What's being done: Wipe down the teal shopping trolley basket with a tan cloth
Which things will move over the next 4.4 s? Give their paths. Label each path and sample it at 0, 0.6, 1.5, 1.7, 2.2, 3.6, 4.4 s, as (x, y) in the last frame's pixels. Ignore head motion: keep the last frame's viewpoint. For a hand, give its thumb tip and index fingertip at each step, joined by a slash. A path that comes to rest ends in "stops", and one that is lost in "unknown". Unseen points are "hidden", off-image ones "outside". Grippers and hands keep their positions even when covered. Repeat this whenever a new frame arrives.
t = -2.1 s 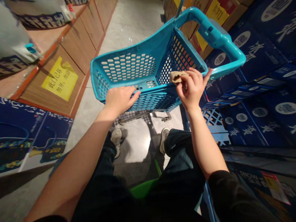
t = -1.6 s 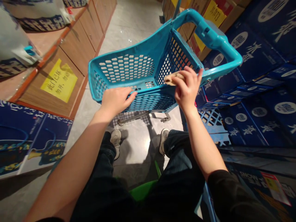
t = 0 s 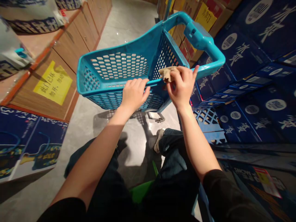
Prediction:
tan cloth: (168, 73) (168, 74) (197, 57) (175, 63) (181, 61) (193, 62) (175, 68)
left hand: (147, 87)/(148, 83) (144, 81)/(142, 86) (150, 82)/(149, 79) (149, 78)/(146, 79) (149, 76)/(147, 80) (153, 78)/(151, 82) (155, 80)/(152, 83)
right hand: (170, 82)/(167, 76) (168, 83)/(167, 77) (193, 62)/(190, 62) (161, 72)/(161, 71) (171, 70)/(172, 66) (186, 67)/(186, 62) (169, 79)/(168, 73)

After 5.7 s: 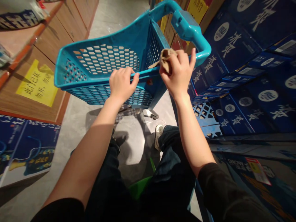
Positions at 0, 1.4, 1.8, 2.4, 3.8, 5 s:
teal shopping trolley: (132, 63) (117, 72) (116, 72) (111, 71) (88, 72) (98, 90)
tan cloth: (166, 59) (140, 66) (145, 65) (149, 78) (148, 52) (106, 76)
left hand: (138, 73)/(135, 75) (112, 75)/(117, 80) (117, 74)/(120, 81) (109, 76)/(110, 84) (105, 82)/(115, 95) (35, 84)/(50, 108)
right hand: (163, 66)/(163, 62) (141, 77)/(142, 71) (145, 76)/(147, 71) (148, 87)/(141, 78) (154, 77)/(149, 70) (120, 91)/(109, 78)

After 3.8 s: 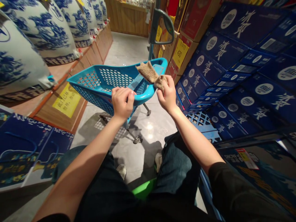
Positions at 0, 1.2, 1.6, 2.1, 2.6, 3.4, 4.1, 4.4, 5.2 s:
teal shopping trolley: (123, 86) (127, 95) (135, 94) (138, 90) stops
tan cloth: (153, 75) (131, 88) (137, 86) (131, 90) (130, 89) (129, 89) (131, 84) (121, 86) (136, 83)
left hand: (131, 91)/(133, 100) (106, 91)/(102, 105) (130, 91)/(126, 100) (123, 84)/(125, 93) (124, 87)/(124, 96) (104, 84)/(117, 92) (119, 86)/(121, 88) (115, 89)/(119, 90) (119, 90)/(126, 93)
right hand: (156, 88)/(153, 85) (138, 95)/(132, 89) (139, 96)/(135, 89) (132, 98)/(129, 91) (133, 97)/(129, 91) (128, 100)/(126, 91) (121, 94)/(125, 91) (120, 97)/(123, 91) (131, 93)/(130, 88)

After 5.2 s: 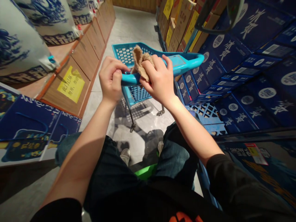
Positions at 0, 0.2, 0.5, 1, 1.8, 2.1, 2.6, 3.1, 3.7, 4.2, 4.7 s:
teal shopping trolley: (144, 73) (144, 73) (143, 72) (145, 66) (146, 63) (146, 64) (147, 64) (144, 63) (140, 66) stops
tan cloth: (141, 63) (144, 63) (137, 59) (138, 49) (142, 48) (137, 48) (141, 39) (131, 42) (125, 41) (126, 38) (136, 36)
left hand: (121, 68)/(129, 75) (124, 68)/(131, 76) (120, 60)/(128, 68) (133, 52)/(129, 59) (130, 54)/(130, 61) (127, 54)/(127, 61) (130, 46)/(127, 55) (133, 50)/(123, 56) (113, 48)/(111, 58) (111, 47)/(113, 55) (113, 47)/(115, 57)
right hand: (135, 76)/(134, 70) (139, 75)/(138, 69) (134, 71)/(133, 65) (135, 51)/(139, 56) (140, 54)/(140, 55) (136, 56)/(138, 55) (142, 42)/(141, 42) (127, 41)/(133, 50) (129, 55)/(123, 49) (131, 48)/(124, 43) (135, 46)/(131, 47)

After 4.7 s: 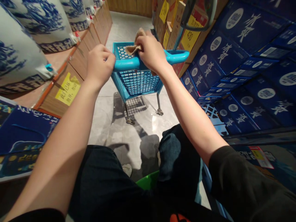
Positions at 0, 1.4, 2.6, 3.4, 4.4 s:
tan cloth: (136, 44) (133, 48) (137, 49) (130, 51) (136, 51)
left hand: (113, 55)/(115, 65) (107, 60)/(111, 70) (106, 57)/(109, 68) stops
right hand: (135, 54)/(132, 55) (131, 60)/(127, 60) (130, 50)/(135, 63) (122, 57)/(127, 64) (130, 59)/(133, 65)

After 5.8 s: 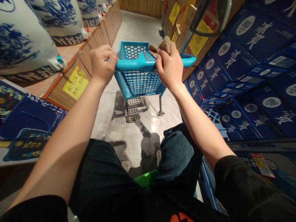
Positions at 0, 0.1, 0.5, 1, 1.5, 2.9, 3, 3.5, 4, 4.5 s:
tan cloth: (163, 47) (149, 50) (164, 46) (161, 47) (164, 47) (155, 47) (166, 45) (164, 45) (157, 46) (156, 47)
right hand: (151, 54)/(152, 54) (143, 60)/(142, 58) (157, 53)/(153, 55) (153, 56)/(151, 52) (157, 53)/(155, 49) (151, 52)/(149, 53) (159, 47)/(157, 52) (157, 47)/(155, 54) (154, 52)/(151, 54) (154, 54)/(152, 54)

